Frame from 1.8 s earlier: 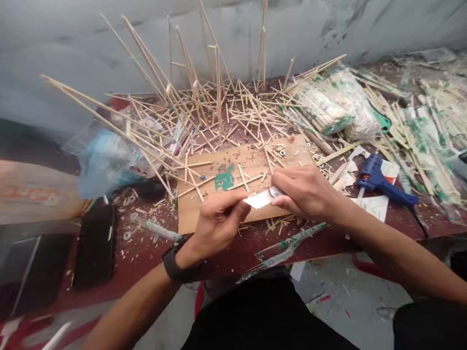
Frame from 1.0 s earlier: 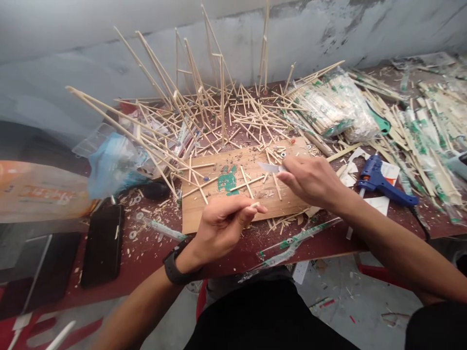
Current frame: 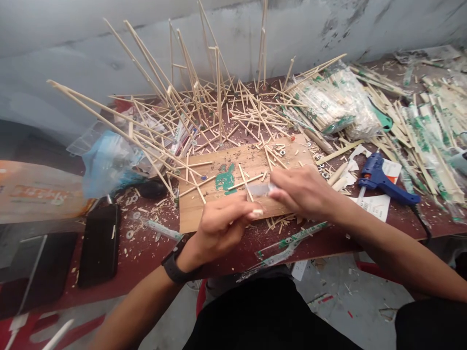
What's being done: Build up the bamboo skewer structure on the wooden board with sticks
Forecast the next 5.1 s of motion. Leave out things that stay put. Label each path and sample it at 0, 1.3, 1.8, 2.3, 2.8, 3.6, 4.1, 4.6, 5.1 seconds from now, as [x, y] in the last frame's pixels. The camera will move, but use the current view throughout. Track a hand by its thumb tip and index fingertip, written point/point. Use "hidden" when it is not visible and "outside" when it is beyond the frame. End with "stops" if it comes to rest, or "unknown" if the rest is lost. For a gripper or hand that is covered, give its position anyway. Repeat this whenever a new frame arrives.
yellow utility knife: [271, 189] [284, 177] [274, 202] [280, 180] [280, 200] [339, 171] stops
short bamboo stick: [256, 212] [251, 207] [254, 203] [253, 195] [257, 196] [225, 189] [230, 183] [259, 157] [254, 162]
left hand: [256, 213]/[265, 217] [255, 206]/[267, 206] [253, 203]/[267, 205] [254, 197]/[257, 202] [255, 201]/[259, 204] [229, 176]/[223, 154] [236, 181]/[226, 148] [219, 174]/[223, 148] [235, 186]/[238, 154]
right hand: [269, 194]/[279, 192] [277, 186]/[288, 185] [270, 215]/[278, 202] [275, 191]/[285, 188] [273, 192]/[266, 198] [325, 152]/[329, 142] [237, 188]/[231, 181] [252, 165]/[254, 171] [247, 171]/[252, 172]

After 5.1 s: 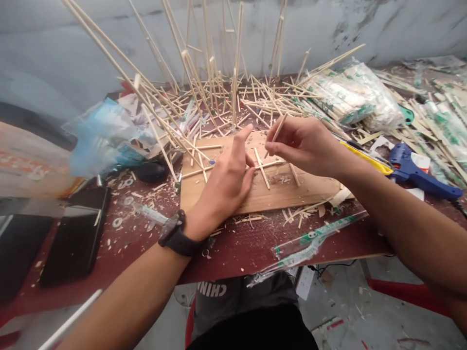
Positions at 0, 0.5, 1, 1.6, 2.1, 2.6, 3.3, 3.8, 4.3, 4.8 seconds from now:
short bamboo stick: [275, 136] [268, 145] [265, 149] [264, 150] [263, 149] [265, 151] [263, 154] [262, 154] [262, 155] [261, 151]
left hand: [249, 169]/[256, 128] [248, 167]/[256, 126] [248, 167]/[257, 129] [247, 167]/[253, 129] [250, 167]/[254, 129] [248, 166]/[246, 124] [247, 167]/[253, 130] [247, 167]/[254, 133] [247, 168]/[255, 136] [247, 168]/[255, 137]
right hand: [265, 147]/[271, 149] [258, 153]/[270, 160] [257, 157]/[268, 164] [256, 151]/[273, 161] [251, 153]/[271, 160] [266, 139]/[269, 146] [264, 144]/[267, 149] [265, 144]/[272, 150] [264, 145]/[273, 152] [263, 156]/[267, 153]

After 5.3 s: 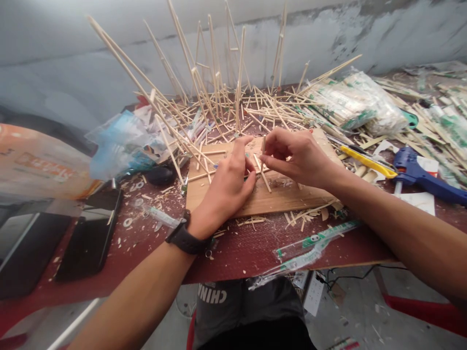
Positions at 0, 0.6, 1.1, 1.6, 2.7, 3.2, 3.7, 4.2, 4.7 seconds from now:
short bamboo stick: [262, 158] [263, 156] [263, 156] [264, 156] [262, 155] [262, 155] [267, 149] [262, 156] [262, 157]
left hand: [249, 171]/[256, 142] [250, 172]/[257, 142] [250, 172]/[257, 142] [263, 161]/[256, 127] [259, 159]/[255, 116] [258, 160]/[258, 123] [261, 155]/[252, 112] [257, 164]/[254, 123] [252, 175]/[253, 137]
right hand: [265, 158]/[271, 157] [265, 158]/[269, 161] [264, 159]/[269, 163] [260, 152]/[268, 157] [263, 147]/[265, 156] [264, 148]/[265, 156] [267, 145]/[270, 152] [262, 155]/[262, 161] [259, 159]/[263, 163]

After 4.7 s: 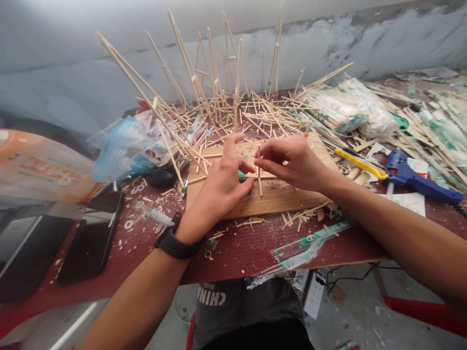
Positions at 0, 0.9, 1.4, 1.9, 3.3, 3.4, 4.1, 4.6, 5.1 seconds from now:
left hand: [250, 177]/[251, 141] [246, 177]/[252, 146] [246, 177]/[251, 145] [259, 183]/[253, 137] [247, 176]/[251, 139] [247, 177]/[250, 138] [247, 178]/[249, 139] [250, 174]/[249, 139] [262, 166]/[247, 127]

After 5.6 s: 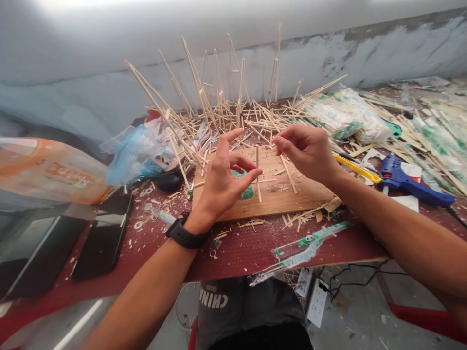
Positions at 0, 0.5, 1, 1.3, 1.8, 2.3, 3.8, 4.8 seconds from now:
short bamboo stick: [258, 162] [258, 161] [255, 160] [254, 160] [251, 158] [243, 148] [223, 135] [252, 160]
bamboo stick cross frame: [258, 182] [260, 181] [258, 180] [257, 179] [256, 176] [254, 166] [246, 165] [255, 178]
left hand: [261, 171]/[245, 133] [263, 169]/[246, 131] [257, 168]/[245, 126] [254, 168]/[245, 126] [252, 167]/[242, 125] [247, 158]/[228, 111] [237, 145]/[203, 112] [252, 167]/[247, 138]
right hand: [272, 139]/[275, 149] [267, 153]/[265, 156] [268, 160]/[255, 158] [268, 155]/[261, 156] [269, 154]/[259, 153] [266, 155]/[254, 152] [290, 144]/[296, 154] [296, 138]/[303, 147]

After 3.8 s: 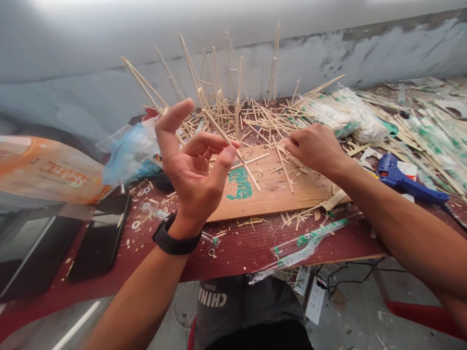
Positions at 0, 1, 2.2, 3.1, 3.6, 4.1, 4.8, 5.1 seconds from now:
short bamboo stick: [222, 133] [250, 159] stops
bamboo stick cross frame: [244, 163] [253, 177] [255, 181] stops
left hand: [236, 143]/[201, 110] [251, 166]/[246, 137] [251, 171]/[251, 142] [251, 171]/[252, 143] [252, 171]/[252, 144] [245, 176]/[250, 147] stops
right hand: [288, 143]/[295, 154] [294, 137]/[302, 146] [291, 141]/[301, 151] [265, 171]/[280, 173] [267, 182]/[275, 183] [268, 178]/[273, 182] [263, 172]/[266, 177] [252, 172]/[255, 172]

